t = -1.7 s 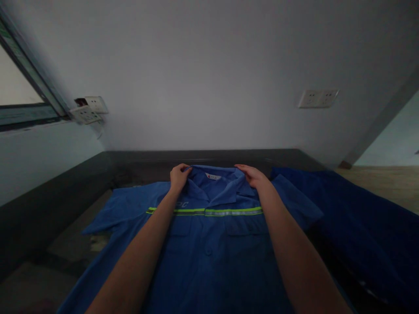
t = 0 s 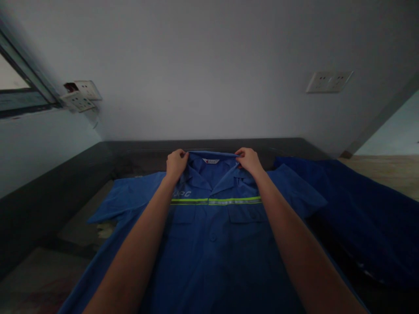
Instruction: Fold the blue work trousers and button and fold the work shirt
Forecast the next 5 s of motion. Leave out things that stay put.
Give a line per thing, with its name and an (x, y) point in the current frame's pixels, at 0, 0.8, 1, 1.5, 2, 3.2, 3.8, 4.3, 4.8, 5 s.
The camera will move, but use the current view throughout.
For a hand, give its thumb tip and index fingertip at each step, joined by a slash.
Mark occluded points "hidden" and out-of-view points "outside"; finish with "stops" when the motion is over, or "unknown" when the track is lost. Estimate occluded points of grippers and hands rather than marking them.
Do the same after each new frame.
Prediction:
left hand: (187, 154)/(187, 158) (187, 169)/(187, 167) (191, 170)/(187, 170) (192, 168)/(187, 164) (168, 161)/(167, 156) (103, 193)/(101, 194) (110, 194)/(100, 186) unknown
right hand: (239, 159)/(235, 156) (234, 169)/(238, 167) (233, 170)/(236, 170) (231, 166)/(235, 164) (222, 153)/(226, 152) (178, 182)/(184, 174) (177, 183)/(184, 174) (175, 181)/(183, 174) (269, 164)/(270, 164) (302, 180)/(313, 190)

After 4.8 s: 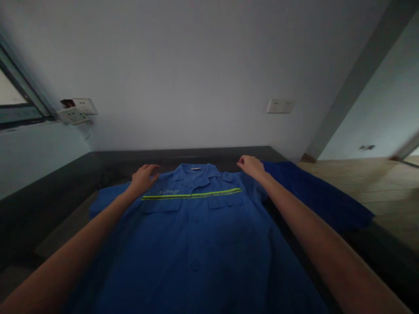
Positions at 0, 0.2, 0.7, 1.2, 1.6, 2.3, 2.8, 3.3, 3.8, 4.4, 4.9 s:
left hand: (158, 175)/(159, 169) (201, 177)/(203, 171) (222, 180)/(221, 173) (224, 179)/(223, 175) (221, 176)/(220, 169) (214, 177)/(215, 172) (215, 177)/(216, 170) (215, 178)/(216, 170) (215, 178)/(216, 171) (216, 178)/(218, 172) (217, 180)/(220, 173)
right hand: (237, 164)/(239, 164) (261, 175)/(269, 182) (267, 179)/(268, 179) (282, 184)/(282, 182) (254, 178)/(254, 175) (267, 174)/(268, 175) (227, 168)/(228, 169) (224, 168)/(226, 170) (224, 169)/(225, 170) (209, 166)/(207, 169) (230, 159)/(226, 158)

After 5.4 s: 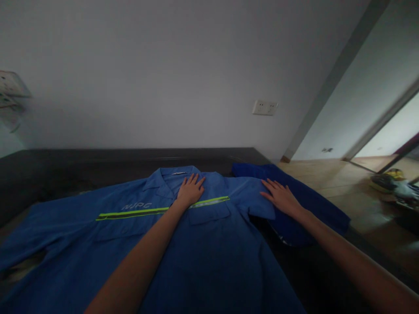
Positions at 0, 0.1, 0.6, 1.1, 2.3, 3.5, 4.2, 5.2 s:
blue work shirt with reflective stripe: (172, 242) (172, 242) (168, 246) (169, 249) (170, 250) (170, 244) (171, 249) (169, 255)
left hand: (203, 186)/(205, 177) (203, 186)/(205, 177) (202, 185)/(205, 177) (218, 188)/(220, 181) unknown
right hand: (262, 192)/(262, 181) (269, 187)/(271, 185) (260, 180)/(262, 179) (256, 182)/(261, 185) (228, 198)/(221, 188) (246, 221)/(237, 215) (258, 212)/(248, 203) (308, 304)/(313, 313)

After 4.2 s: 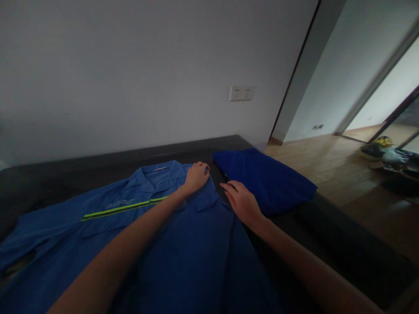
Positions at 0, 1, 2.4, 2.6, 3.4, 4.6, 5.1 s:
left hand: (208, 170)/(209, 168) (225, 223)/(229, 207) (225, 223)/(231, 208) (225, 221)/(228, 205) (226, 213)/(227, 199) (221, 210)/(219, 195) (221, 210)/(217, 193)
right hand: (227, 192)/(219, 186) (262, 258)/(267, 264) unknown

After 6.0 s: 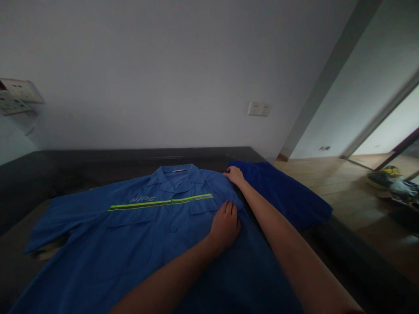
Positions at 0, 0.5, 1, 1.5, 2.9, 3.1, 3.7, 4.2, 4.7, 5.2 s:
left hand: (239, 218)/(236, 204) (240, 218)/(237, 204) (240, 219)/(238, 203) (239, 218)/(237, 204) (228, 200)/(231, 199) (229, 200)/(231, 198) (229, 208)/(227, 210) (235, 214)/(238, 201) stops
right hand: (224, 172)/(226, 170) (221, 170)/(222, 170) (223, 174)/(220, 170) (230, 166)/(225, 164) (247, 220)/(240, 213) (245, 219)/(239, 213) (247, 217)/(240, 212) (229, 171)/(223, 171) (216, 174)/(217, 176) (215, 175)/(212, 174)

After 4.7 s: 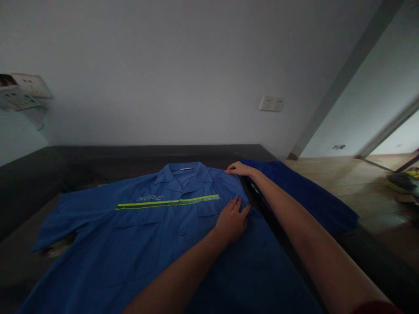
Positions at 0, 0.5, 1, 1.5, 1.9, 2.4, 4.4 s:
left hand: (247, 218)/(250, 205) (248, 217)/(251, 206) (246, 217)/(243, 199) (247, 217)/(248, 203) (247, 217)/(250, 205) (247, 217)/(247, 202) (225, 211)/(220, 194)
right hand: (225, 174)/(226, 175) (224, 175)/(221, 173) (231, 168)/(231, 170) (227, 171)/(229, 172) (223, 169)/(224, 171) (226, 159)/(227, 162) (230, 181)/(228, 173)

